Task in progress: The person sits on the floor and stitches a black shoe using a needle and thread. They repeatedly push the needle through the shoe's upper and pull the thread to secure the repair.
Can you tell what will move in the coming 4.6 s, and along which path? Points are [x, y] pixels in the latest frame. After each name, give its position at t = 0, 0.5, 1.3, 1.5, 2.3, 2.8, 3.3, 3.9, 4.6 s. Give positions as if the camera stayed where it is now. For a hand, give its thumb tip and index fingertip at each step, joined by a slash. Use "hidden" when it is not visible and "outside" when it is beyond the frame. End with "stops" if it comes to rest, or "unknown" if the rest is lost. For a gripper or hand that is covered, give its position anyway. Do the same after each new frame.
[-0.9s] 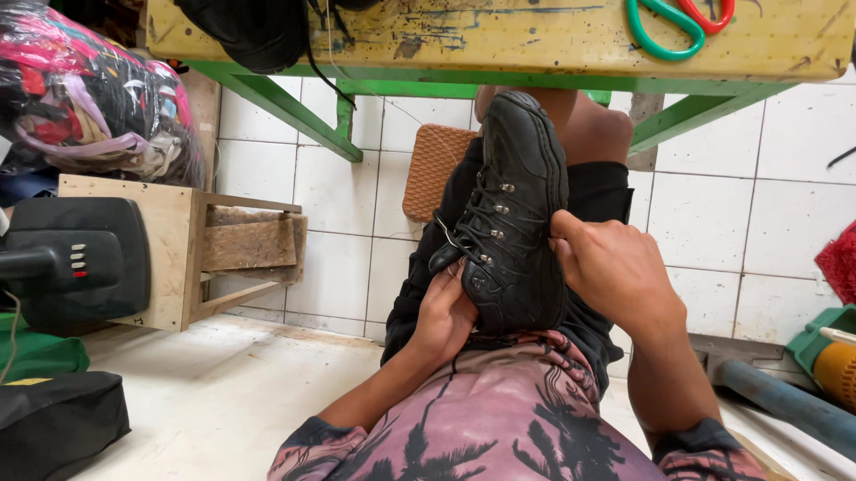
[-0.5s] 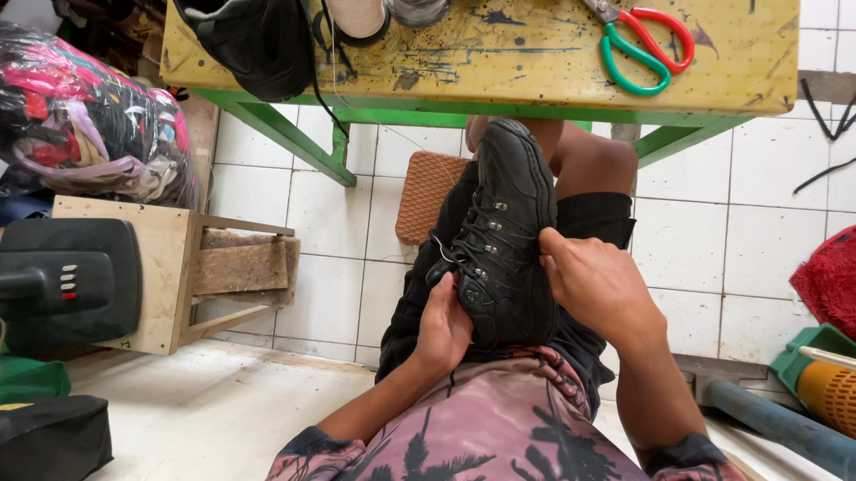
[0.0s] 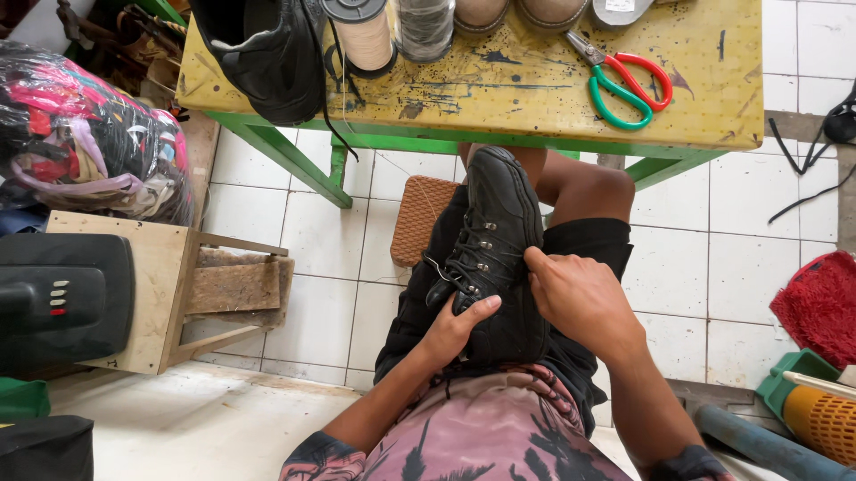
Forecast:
black lace-up shoe: [499, 254] [501, 253] [511, 252] [516, 249] [521, 245] [505, 244] [498, 246] [481, 254] [480, 254]
needle with white thread: hidden hidden [566, 277] [575, 274] [557, 283] [540, 259] [533, 271] [522, 274] hidden
left hand: [503, 297]/[504, 294] [512, 300]/[513, 294] [503, 290]/[499, 282] [511, 289]/[505, 278] [504, 266]/[497, 260] [488, 274]/[479, 263] [479, 286]/[478, 268] [441, 297]/[464, 277] [432, 291]/[459, 276]
right hand: [544, 279]/[537, 274] [538, 278]/[542, 276] [580, 281]/[595, 261] [598, 283]/[595, 276] [571, 296]/[563, 298] [544, 267]/[541, 251] [549, 268]/[537, 284] [622, 281]/[627, 276] [501, 300]/[522, 313]

